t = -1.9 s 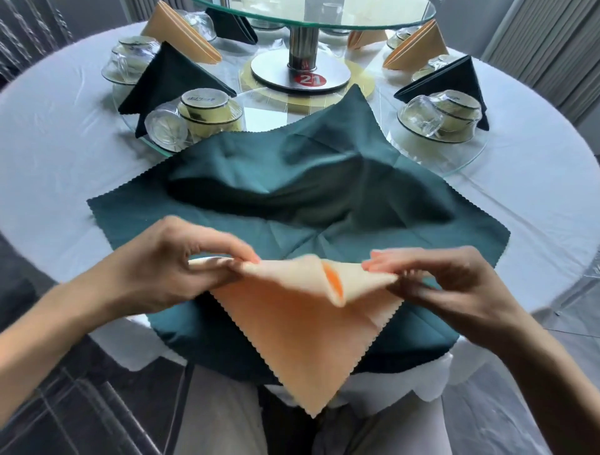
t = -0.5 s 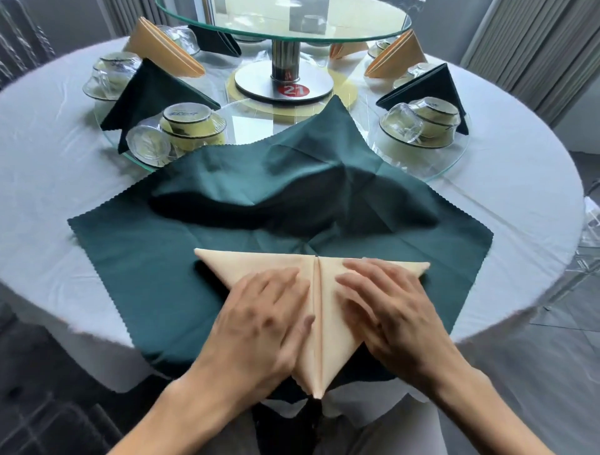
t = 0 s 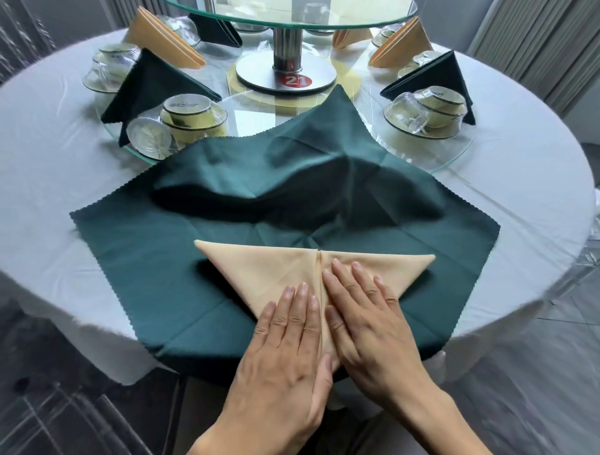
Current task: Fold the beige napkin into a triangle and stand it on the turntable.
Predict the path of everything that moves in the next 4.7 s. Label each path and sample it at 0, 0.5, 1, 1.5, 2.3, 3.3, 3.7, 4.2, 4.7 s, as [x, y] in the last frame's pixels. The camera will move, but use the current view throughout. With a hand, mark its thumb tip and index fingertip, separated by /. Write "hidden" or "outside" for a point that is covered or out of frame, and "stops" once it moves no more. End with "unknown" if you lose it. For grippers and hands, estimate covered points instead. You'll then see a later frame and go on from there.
beige cloth napkin: [317, 289] [323, 287] [315, 296] [315, 338] [324, 307] [322, 314] [334, 268] [327, 301] [324, 297]
left hand: [322, 358]/[306, 306] [300, 275]/[327, 260] [301, 264]/[335, 271] [310, 302]/[350, 238] [239, 334]/[271, 306] [304, 312]/[303, 298] [356, 352]/[372, 317] [297, 298]/[304, 264] [291, 304]/[296, 264]
right hand: [329, 304]/[325, 272] [308, 336]/[309, 298] [303, 357]/[301, 305] [357, 319]/[342, 265] [416, 351]/[400, 334] [352, 325]/[354, 306] [338, 313]/[331, 290] [375, 271]/[358, 247] [371, 316]/[372, 278]

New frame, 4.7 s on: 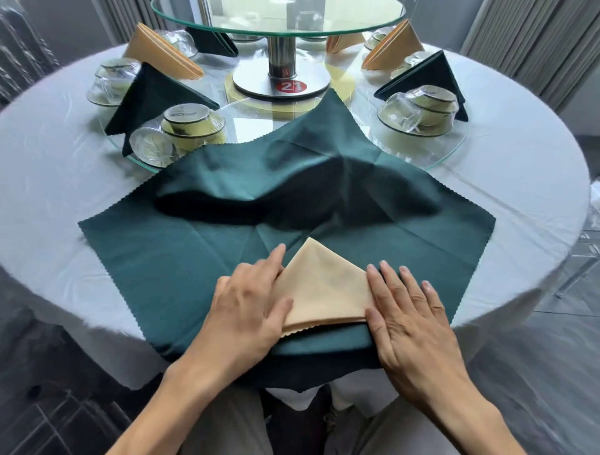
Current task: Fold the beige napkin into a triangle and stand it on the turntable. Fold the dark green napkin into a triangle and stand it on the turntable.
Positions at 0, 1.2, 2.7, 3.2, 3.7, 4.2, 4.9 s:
beige cloth napkin: [321, 289] [472, 181] [270, 152] [166, 113] stops
dark green cloth napkin: [289, 225] [295, 285] [309, 300] stops
left hand: [291, 299]/[295, 261] [284, 299]/[269, 301] [243, 195]/[243, 196] [230, 186]/[225, 167] [313, 202]/[315, 192] [333, 206]/[332, 175] [273, 212]/[270, 180]
right hand: [370, 309]/[370, 273] [463, 192]/[477, 233] [283, 188]/[286, 191] [339, 173]/[346, 190] [389, 185]/[403, 167] [349, 194]/[348, 186] [310, 201]/[300, 194]

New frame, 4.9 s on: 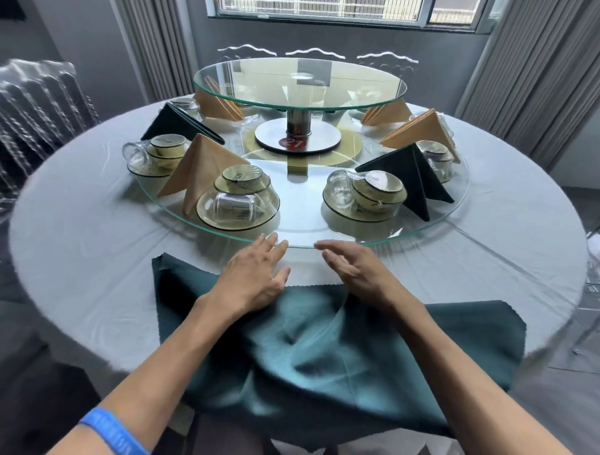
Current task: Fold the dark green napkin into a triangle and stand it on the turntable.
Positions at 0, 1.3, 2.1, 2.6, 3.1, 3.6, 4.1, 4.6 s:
dark green cloth napkin: [323, 356] [317, 335] [308, 291] [304, 295] [304, 299] [312, 296] [314, 300] [308, 290]
left hand: [289, 263]/[287, 232] [291, 300]/[287, 288] [270, 277]/[278, 266] [164, 398]/[234, 344] [206, 376]/[242, 369] [221, 316]/[208, 340] [238, 291]/[234, 292] [274, 366]/[283, 336]
right hand: [324, 254]/[315, 246] [378, 206]/[380, 210] [340, 265]/[338, 233] [364, 327]/[357, 285] [349, 381]/[339, 325] [404, 375]/[386, 356] [421, 278]/[443, 298] [447, 295]/[461, 279]

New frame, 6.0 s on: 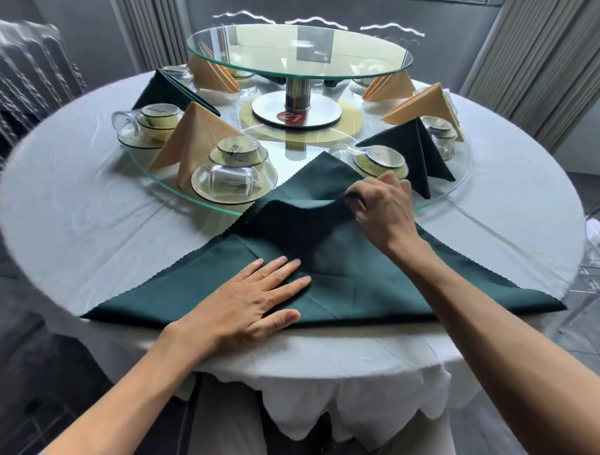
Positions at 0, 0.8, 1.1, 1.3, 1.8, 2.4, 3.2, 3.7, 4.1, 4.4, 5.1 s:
dark green cloth napkin: [319, 261] [306, 253] [308, 251] [308, 249] [313, 251] [318, 254] [319, 256] [324, 250] [320, 279] [327, 275] [335, 285]
left hand: [297, 311]/[312, 273] [308, 313]/[300, 281] [305, 306]/[295, 284] [312, 306]/[300, 281] [315, 311]/[316, 272] [319, 310]/[319, 264] [111, 319]/[141, 296] [137, 200]/[152, 189] [238, 200]/[241, 201] [275, 198]/[259, 210] [233, 322]/[259, 300]
right hand: [349, 198]/[353, 202] [345, 163]/[344, 164] [345, 159]/[345, 161] [343, 158]/[346, 159] [335, 294]/[340, 262] [357, 291]/[365, 260] [325, 321]/[329, 272] [286, 322]/[291, 315] [292, 345]/[297, 318] [298, 330]/[302, 325] [389, 247]/[393, 235]

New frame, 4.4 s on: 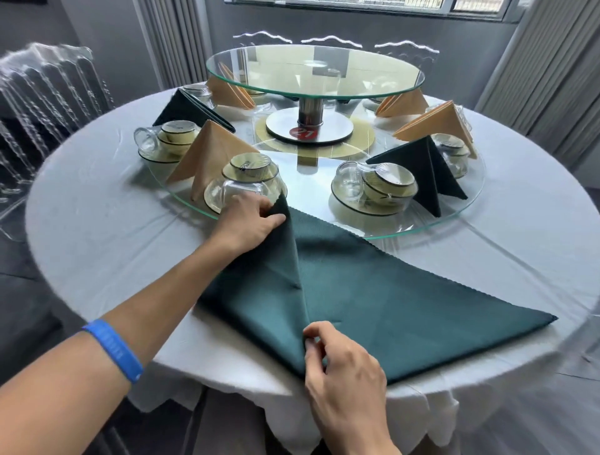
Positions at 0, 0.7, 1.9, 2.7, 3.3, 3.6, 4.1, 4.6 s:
dark green cloth napkin: [333, 293] [341, 302] [365, 296] [369, 295] [364, 294] [360, 292] [357, 292] [350, 292]
left hand: [284, 214]/[268, 225] [237, 336]/[264, 315] [249, 269]/[249, 247] [251, 260]/[247, 258] [247, 262]/[243, 258] [306, 324]/[303, 293] [283, 308]/[280, 277] [344, 356]/[315, 311]
right hand: [301, 348]/[306, 343] [397, 265]/[402, 252] [317, 285]/[321, 270] [318, 293]/[322, 261] [316, 339]/[324, 310] [312, 344]/[322, 308] [320, 362]/[331, 317] [472, 364]/[432, 325]

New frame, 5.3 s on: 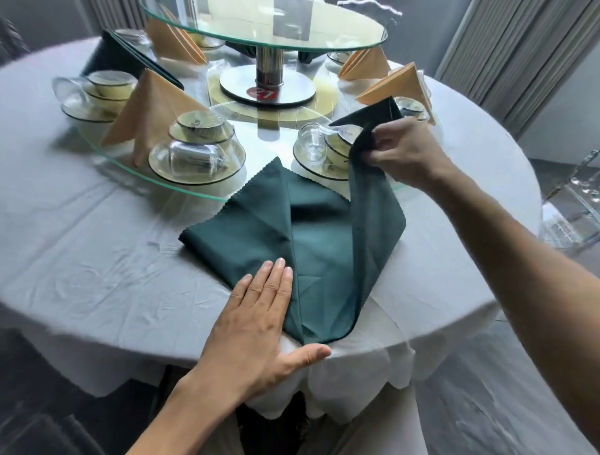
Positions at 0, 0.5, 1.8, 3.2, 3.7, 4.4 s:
dark green cloth napkin: [305, 249] [287, 239] [276, 254] [277, 247] [285, 244] [282, 245]
left hand: [325, 344]/[283, 280] [302, 345]/[324, 288] [294, 353]/[289, 326] [283, 350]/[306, 298] [281, 356]/[306, 309] [281, 311]/[280, 258]
right hand: [358, 160]/[363, 161] [308, 166]/[313, 165] [280, 176]/[281, 175] [298, 206]/[292, 188] [335, 282]/[330, 243] [290, 271]/[285, 232]

